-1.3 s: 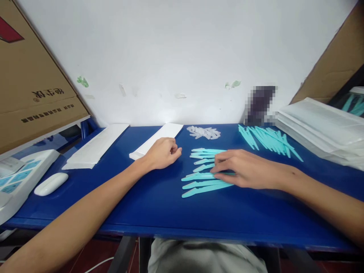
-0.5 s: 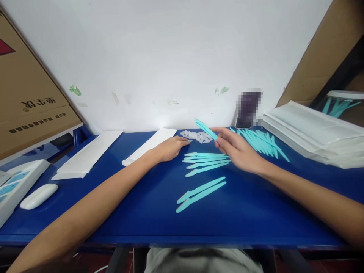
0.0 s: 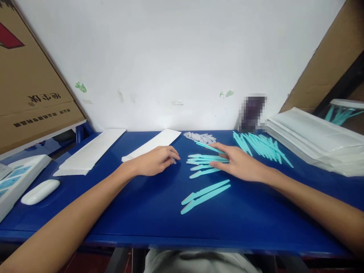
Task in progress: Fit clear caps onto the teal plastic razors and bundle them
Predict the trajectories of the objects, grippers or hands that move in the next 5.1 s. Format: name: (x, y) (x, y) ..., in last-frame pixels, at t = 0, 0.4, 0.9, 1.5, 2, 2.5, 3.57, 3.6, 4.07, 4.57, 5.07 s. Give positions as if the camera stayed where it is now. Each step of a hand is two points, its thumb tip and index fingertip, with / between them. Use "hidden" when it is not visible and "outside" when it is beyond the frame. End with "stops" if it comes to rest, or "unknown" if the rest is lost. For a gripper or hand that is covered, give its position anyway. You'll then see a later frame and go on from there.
pair of teal plastic razors: (212, 149) (209, 150) (209, 154) (202, 174) (199, 178) (201, 162) (205, 159) (205, 159) hidden hidden hidden
pair of teal plastic razors: (206, 195) (206, 195) (206, 195) (206, 195) (206, 195) (206, 195) (206, 195) (206, 195) (206, 195) (202, 197) (207, 187)
small clear razor caps: (174, 160) (173, 161) (182, 175) (183, 179) (187, 179) (189, 162) hidden hidden hidden hidden hidden
left hand: (175, 160)/(180, 164) (171, 161)/(176, 162) (182, 179)/(184, 177) (181, 183)/(183, 184) (187, 182)/(186, 182) (191, 166)/(192, 163) (192, 158)/(194, 149) (191, 155)/(192, 148) (178, 145)/(180, 151) (185, 146)/(190, 143) (197, 144)/(199, 145)
right hand: (210, 164)/(206, 144) (210, 163)/(204, 147) (214, 158)/(209, 156) (212, 175)/(197, 174) (210, 178)/(195, 176) (210, 166)/(203, 161) (207, 162)/(205, 159) (207, 162)/(205, 158) (208, 178)/(207, 175) (212, 197)/(211, 197) (214, 188)/(217, 190)

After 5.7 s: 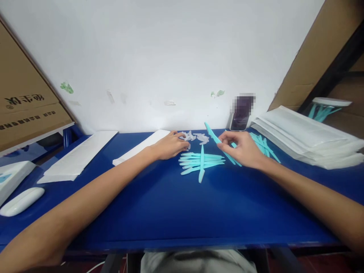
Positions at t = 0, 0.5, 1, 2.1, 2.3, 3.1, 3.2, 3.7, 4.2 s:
pair of teal plastic razors: (221, 144) (204, 158) (205, 150) stops
clear razor cap: hidden (166, 158) hidden (173, 184) (171, 188) (171, 188) (171, 188) (171, 188) (180, 194)
clear razor cap: hidden (173, 155) (171, 156) hidden hidden (178, 176) (175, 176) (169, 180) (181, 190)
left hand: (185, 148)/(187, 149) (169, 163)/(175, 159) (170, 161)/(173, 156) (172, 184)/(169, 184) (176, 177)/(174, 177) (175, 176)/(183, 172) (174, 179)/(180, 178) (171, 186)/(167, 186) (181, 195)/(180, 193)
right hand: (217, 143)/(220, 148) (203, 158)/(206, 165) (204, 151)/(206, 155) (205, 152)/(205, 156) stops

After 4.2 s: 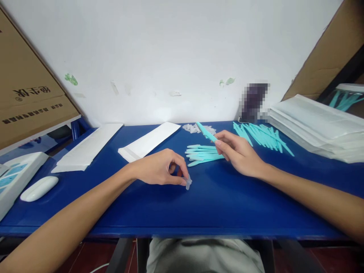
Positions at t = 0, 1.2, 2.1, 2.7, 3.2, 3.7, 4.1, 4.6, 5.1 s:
pair of teal plastic razors: (214, 139) (214, 151) (204, 168) (201, 167) (204, 151) hidden hidden hidden hidden
clear razor cap: (188, 185) (185, 176) (187, 172) hidden hidden hidden hidden hidden hidden
clear razor cap: (188, 180) (185, 173) (187, 169) hidden hidden hidden hidden hidden hidden
white envelope: (150, 141) (150, 141) (150, 141) (150, 141) (150, 141) (150, 142) (151, 143) (158, 146) (157, 152)
left hand: (189, 185)/(188, 184) (186, 179)/(186, 173) (187, 175)/(185, 172) (194, 172)/(193, 168) (193, 153)/(185, 158) (150, 131)/(142, 143) (148, 150)/(153, 141) (173, 154)/(162, 146) (178, 170)/(180, 144)
right hand: (216, 142)/(214, 145) (217, 156)/(215, 159) (216, 168)/(200, 167) (208, 170)/(202, 167) (209, 156)/(204, 153) (211, 160)/(203, 142) (215, 162)/(206, 149) (214, 156)/(215, 155) (215, 156)/(212, 153)

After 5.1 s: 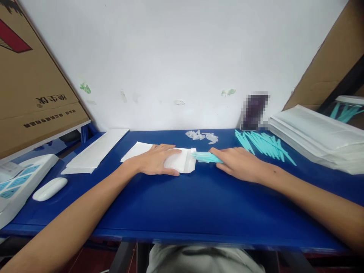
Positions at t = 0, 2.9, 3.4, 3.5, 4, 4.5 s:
white envelope: (161, 158) (321, 139) (318, 135) stops
stack of white envelopes: (97, 151) (97, 151) (97, 151) (97, 151) (98, 150) (116, 147)
left hand: (180, 176)/(182, 150) (131, 141)/(124, 140) (141, 137)/(135, 132) (141, 137)/(136, 133) (143, 141)/(138, 136) (124, 147)/(120, 140)
right hand: (216, 163)/(214, 160) (335, 141)/(306, 147) unknown

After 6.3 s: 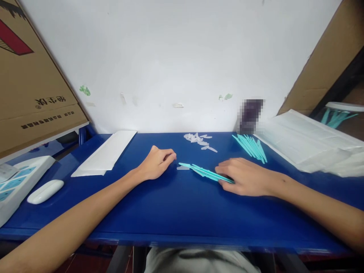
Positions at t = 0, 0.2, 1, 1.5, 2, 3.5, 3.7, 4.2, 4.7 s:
clear razor cap: (183, 168) (183, 168) (180, 151) (194, 148) stops
left hand: (175, 154)/(174, 163) (177, 158)/(172, 164) (182, 152)/(169, 156) (178, 167)/(182, 164) (189, 179)/(196, 177) (187, 166)/(180, 171) (186, 163)/(176, 170) (191, 176)/(199, 166) (193, 184)/(203, 166)
right hand: (221, 181)/(229, 183) (218, 180)/(226, 179) (217, 172)/(221, 166) (213, 173)/(210, 166) (211, 164)/(208, 161) (213, 169)/(208, 160) (213, 169)/(207, 162) (215, 167)/(206, 163) (217, 176)/(205, 159)

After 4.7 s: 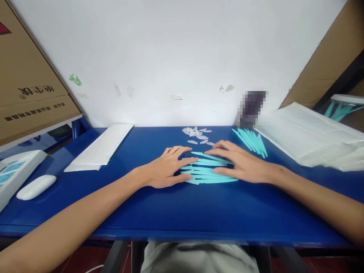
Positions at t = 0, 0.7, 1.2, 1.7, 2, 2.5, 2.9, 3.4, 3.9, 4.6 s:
teal plastic razor: hidden hidden hidden hidden (238, 139) (232, 136) (208, 156) stops
left hand: (191, 178)/(201, 160) (192, 181)/(200, 162) (193, 174)/(199, 155) (195, 168)/(199, 154) (189, 165)/(194, 155) (190, 161)/(196, 147) (192, 164)/(197, 150) (192, 167)/(198, 151) (192, 167)/(199, 155) (190, 167)/(198, 157)
right hand: (216, 170)/(204, 154) (216, 157)/(208, 149) (242, 140)/(248, 141) (241, 139)/(245, 144) (242, 141)/(249, 147) (237, 141)/(240, 145) (211, 155)/(208, 158) (213, 174)/(207, 173) (214, 180)/(204, 175) (212, 171)/(203, 165)

